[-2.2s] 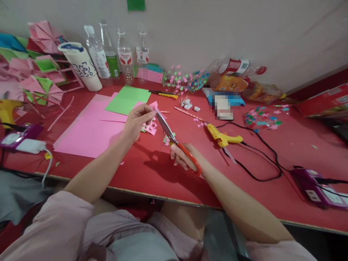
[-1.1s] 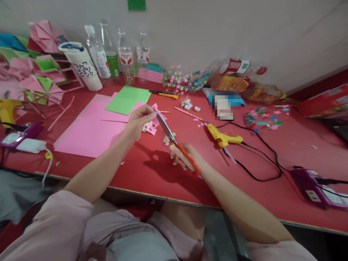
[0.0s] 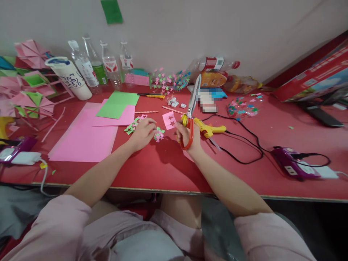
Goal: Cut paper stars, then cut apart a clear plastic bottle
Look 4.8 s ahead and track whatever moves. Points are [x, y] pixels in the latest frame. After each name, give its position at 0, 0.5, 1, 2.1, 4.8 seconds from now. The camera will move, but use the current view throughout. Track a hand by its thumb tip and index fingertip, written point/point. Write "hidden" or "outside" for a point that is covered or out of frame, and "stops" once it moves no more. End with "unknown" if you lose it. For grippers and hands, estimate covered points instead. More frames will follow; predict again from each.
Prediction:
red and yellow scissors: [190, 116] [187, 121] [175, 125] [175, 125] [173, 117]
small pink paper with star cutouts: [170, 120] [166, 125] [155, 125] [143, 120] [143, 117]
clear plastic bottle: [127, 64] [127, 64] [127, 64] [127, 64] [125, 115]
red and white bottle label: [127, 62] [127, 62] [127, 62] [127, 62] [127, 108]
left hand: [156, 130]/[155, 133] [154, 131]/[155, 131] [154, 128]/[152, 120] [146, 122]/[149, 121] [127, 127]/[126, 122]
right hand: [173, 121]/[177, 128] [169, 124]/[173, 129] [165, 131]/[168, 136] [175, 130]/[182, 134] [155, 95]/[154, 95]

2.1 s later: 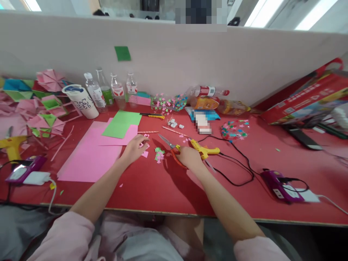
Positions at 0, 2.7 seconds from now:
red and yellow scissors: [174, 148] [171, 141]
clear plastic bottle: [132, 89] [132, 144]
red and white bottle label: [132, 88] [133, 137]
left hand: [147, 143]/[150, 142] [132, 151]/[129, 144]
right hand: [174, 150]/[180, 153] [156, 116]/[155, 116]

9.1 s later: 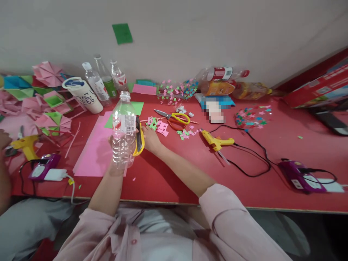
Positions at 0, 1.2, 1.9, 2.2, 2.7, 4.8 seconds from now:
clear plastic bottle: [124, 130] [158, 145] [167, 147] [168, 138] [167, 132] hidden
yellow and black utility knife: [139, 136] [187, 140] [182, 131] [176, 135] [179, 142] [178, 140]
red and white bottle label: [125, 123] [158, 144] [169, 147] [169, 143] [166, 139] hidden
left hand: [112, 129]/[139, 125] [157, 159]/[152, 143] [163, 153]/[163, 138] [158, 141]/[165, 132] [171, 155]/[156, 127] unknown
right hand: [139, 137]/[138, 137] [181, 143]/[185, 142] [181, 129]/[175, 135] [175, 137]/[171, 135] [175, 135]/[176, 130] [170, 144]/[175, 143]

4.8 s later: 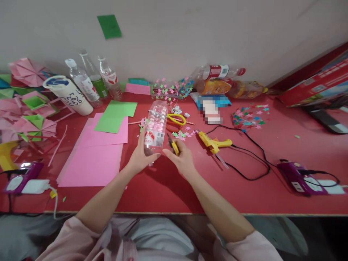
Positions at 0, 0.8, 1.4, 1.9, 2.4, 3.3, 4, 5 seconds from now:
clear plastic bottle: hidden [160, 131] [153, 124] [160, 128] [162, 133] [164, 143] [149, 154] [153, 151]
yellow and black utility knife: [173, 144] [182, 142] [203, 138] [177, 142] [181, 141] [196, 141] [173, 165] [167, 160]
red and white bottle label: hidden [162, 142] [173, 136] [157, 131] [147, 131] [130, 131] stops
right hand: [164, 148]/[170, 146] [171, 142]/[174, 146] [193, 132]/[196, 138] [167, 146]/[168, 145] [171, 143]/[173, 142] [188, 134]/[192, 136] [170, 164]/[173, 169] [169, 166]/[171, 163]

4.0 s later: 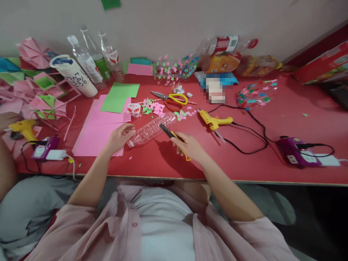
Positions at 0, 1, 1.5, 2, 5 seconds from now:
yellow and black utility knife: [174, 138] [169, 135] [163, 131] [174, 132] hidden
left hand: [135, 130]/[134, 127] [156, 140]/[149, 122] [153, 140]/[146, 126] [151, 137]/[145, 128] [151, 137]/[144, 125]
right hand: [171, 138]/[174, 142] [170, 139]/[173, 138] [173, 137]/[169, 140] [165, 129]/[167, 132] unknown

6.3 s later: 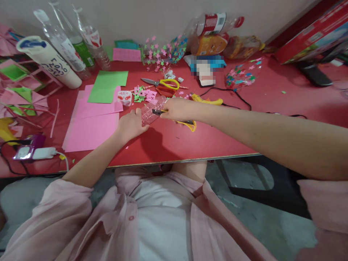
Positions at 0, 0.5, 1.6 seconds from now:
clear plastic bottle: [151, 112] [145, 93] [151, 114]
yellow and black utility knife: [170, 116] [160, 115] [171, 116]
left hand: [149, 125]/[140, 115] [160, 131]/[146, 108] [144, 129]/[141, 113]
right hand: [163, 116]/[165, 119] [154, 123]/[158, 99] [168, 117]/[167, 113]

